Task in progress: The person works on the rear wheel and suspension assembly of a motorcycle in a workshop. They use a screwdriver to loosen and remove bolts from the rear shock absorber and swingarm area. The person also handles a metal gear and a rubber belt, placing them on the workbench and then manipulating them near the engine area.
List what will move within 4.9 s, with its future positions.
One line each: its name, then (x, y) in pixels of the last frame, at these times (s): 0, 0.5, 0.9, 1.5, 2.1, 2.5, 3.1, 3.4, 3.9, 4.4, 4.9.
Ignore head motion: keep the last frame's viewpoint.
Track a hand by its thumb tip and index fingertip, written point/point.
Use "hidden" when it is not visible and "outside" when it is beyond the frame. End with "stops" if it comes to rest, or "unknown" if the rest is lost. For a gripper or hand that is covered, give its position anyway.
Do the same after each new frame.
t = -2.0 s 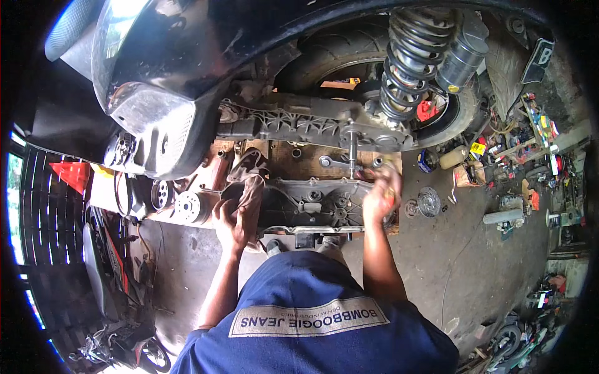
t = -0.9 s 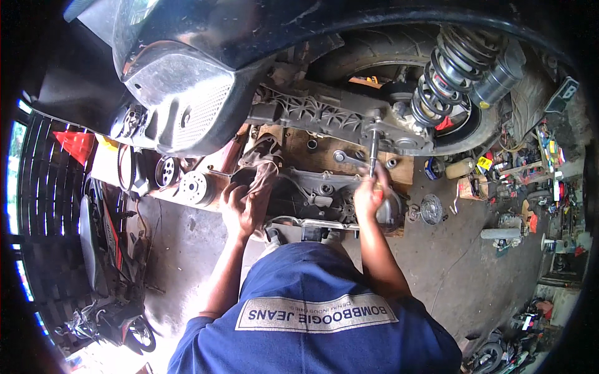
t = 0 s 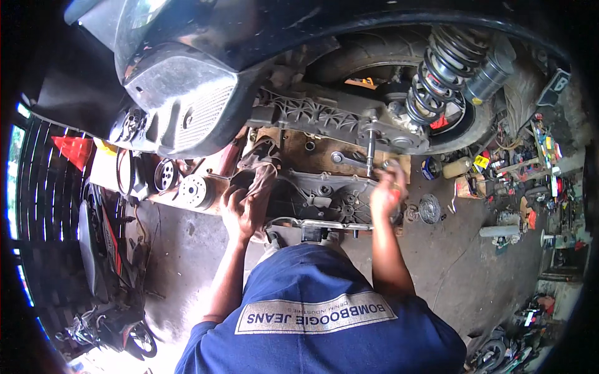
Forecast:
paintbrush with red-tipped yellow handle: (394, 185) (354, 173) (413, 176) (419, 186) (419, 185) (389, 180) (323, 188) (211, 166) (227, 154) (326, 161) (325, 169)
pinkish-brown rag: (261, 187) (263, 184) (264, 184) (265, 183) (263, 184) (262, 187) (272, 210) stops
left hand: (252, 198)/(244, 192) (250, 198)/(242, 192) (250, 199)/(242, 193) (249, 199)/(242, 193) (249, 199)/(242, 193) (254, 202)/(242, 189) (330, 190)/(328, 176) (222, 146)/(216, 141) (246, 131)/(240, 130) (331, 149)/(330, 151) (336, 150)/(334, 155)
right hand: (391, 171)/(392, 161) (354, 180)/(350, 175) (409, 172)/(411, 160) (412, 175)/(416, 169) (414, 174)/(418, 169) (376, 175)/(383, 171) (355, 206)/(357, 192) (468, 142)/(470, 134) (494, 120)/(499, 113) (473, 96)/(492, 74) (471, 98)/(490, 73)

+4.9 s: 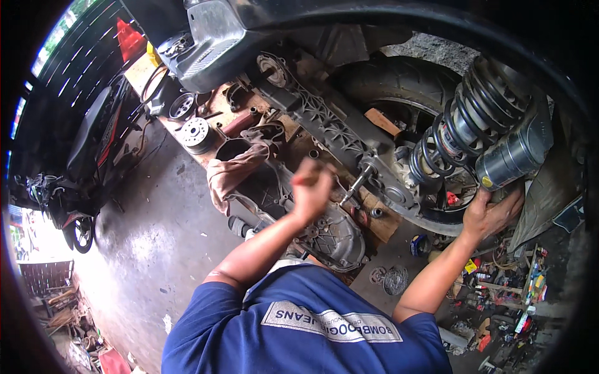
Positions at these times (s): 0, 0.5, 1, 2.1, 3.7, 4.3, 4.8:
paintbrush with red-tipped yellow handle: (311, 178) (288, 147) (332, 187) (324, 197) (319, 201) (313, 176) (336, 197)
left hand: (330, 166)/(326, 170) (305, 137)/(304, 143) (349, 173)/(343, 174) (343, 185)/(338, 186) (345, 196)/(343, 198) (334, 171)/(332, 176) (353, 186)/(350, 189)
right hand: (486, 182)/(520, 172) (484, 186)/(520, 172) (487, 187)/(522, 175) (492, 192)/(520, 185) (487, 182)/(521, 175) stops

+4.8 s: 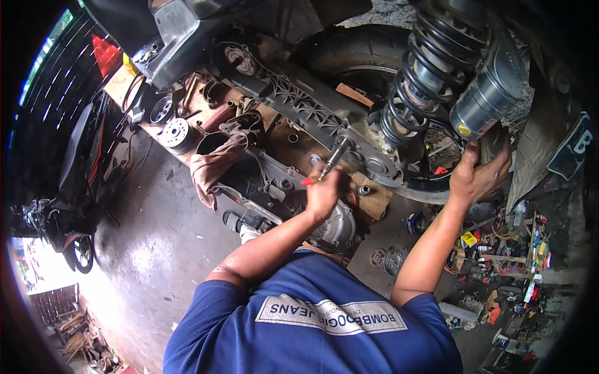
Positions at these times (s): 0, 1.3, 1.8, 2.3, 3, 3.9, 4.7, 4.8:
paintbrush with red-tipped yellow handle: (319, 178) (335, 185) (338, 179) (328, 185) (344, 194) (267, 155) (300, 155) (314, 181)
left hand: (335, 165)/(333, 168) (349, 179)/(347, 179) (348, 166)/(347, 167) (346, 174)/(342, 174) (353, 175)/(347, 172) (275, 146)/(277, 147) (310, 145)/(306, 148) (328, 159)/(324, 162)
right hand: (471, 139)/(507, 132) (465, 138)/(505, 124) (464, 132)/(504, 117) (464, 134)/(504, 118) (469, 140)/(506, 131) stops

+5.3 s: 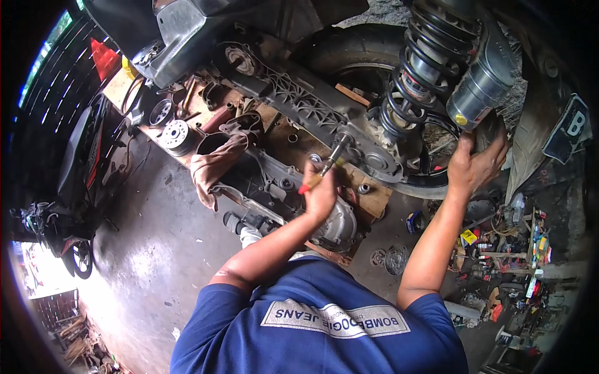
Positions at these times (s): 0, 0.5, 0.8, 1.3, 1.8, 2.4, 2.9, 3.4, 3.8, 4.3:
paintbrush with red-tipped yellow handle: (319, 176) (280, 164) (321, 181) (307, 171) (300, 144) (286, 139) (293, 138) (306, 94) (275, 108) (343, 155)
left hand: (333, 168)/(330, 171) (292, 148)/(291, 152) (331, 163)/(326, 164) (319, 154)/(314, 159) (316, 134)/(308, 140) (305, 125)/(302, 132) (313, 121)/(309, 131) (317, 91)/(313, 95) (308, 91)/(302, 99) (361, 141)/(350, 143)
right hand: (463, 127)/(502, 120) (466, 129)/(503, 123) (465, 130)/(502, 121) (463, 134)/(502, 120) (465, 134)/(502, 122) (467, 133)/(503, 125) (467, 132)/(503, 127) (469, 135)/(503, 131) (470, 138)/(503, 134) (471, 140)/(503, 136)

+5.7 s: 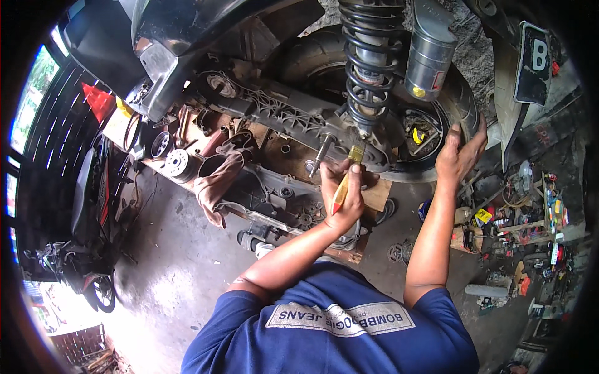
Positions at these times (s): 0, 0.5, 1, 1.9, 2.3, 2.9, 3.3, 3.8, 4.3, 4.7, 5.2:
paintbrush with red-tipped yellow handle: (346, 180) (376, 204) (377, 203) (236, 158) (301, 170) (304, 176) (339, 184) (284, 182) (303, 171) (250, 144) (187, 133)
left hand: (353, 165)/(343, 166) (381, 197)/(368, 195) (380, 194)/(373, 187) (243, 147)/(243, 152) (313, 156)/(311, 159) (315, 161)/(313, 165) (361, 177)/(358, 179) (299, 166)/(304, 167) (320, 161)/(319, 162) (259, 133)/(259, 134) (201, 117)/(199, 113)
right hand: (454, 124)/(484, 114) (453, 122)/(483, 112) (456, 127)/(484, 118) (458, 135)/(484, 128) (459, 137)/(484, 128) (460, 136)/(484, 128) (461, 135)/(483, 126) (459, 138)/(484, 131) (461, 143)/(483, 136) (462, 147)/(482, 141) (464, 153)/(481, 146)

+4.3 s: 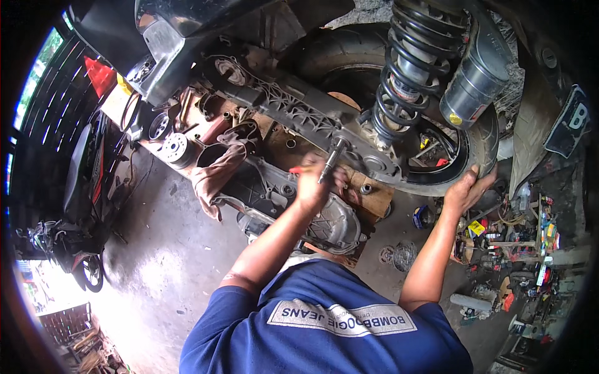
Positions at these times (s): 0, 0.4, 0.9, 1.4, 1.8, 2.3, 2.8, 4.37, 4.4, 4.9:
paintbrush with red-tipped yellow handle: (308, 170) (255, 136) (187, 116) (184, 108) (185, 114) (232, 125) (277, 155) (137, 170) stops
pinkish-brown rag: (215, 176) (215, 176) (215, 176) (215, 176) (215, 176) (215, 176) (215, 176) (215, 176) (215, 176) (194, 170)
left hand: (327, 161)/(325, 162) (266, 126)/(265, 126) (205, 102)/(203, 97) (200, 93)/(199, 91) (207, 101)/(211, 101) (245, 108)/(245, 114) (304, 155)/(301, 158) (205, 179)/(212, 180) (205, 180)/(211, 181) (199, 165)/(208, 160)
right hand: (476, 166)/(496, 160) (475, 169)/(493, 165) (476, 176)/(491, 169) (477, 177)/(491, 174) (476, 177)/(491, 176) (476, 176)/(491, 176) (475, 177)/(491, 174) (269, 192)/(277, 178) (260, 183)/(270, 169) (197, 156)/(199, 153)

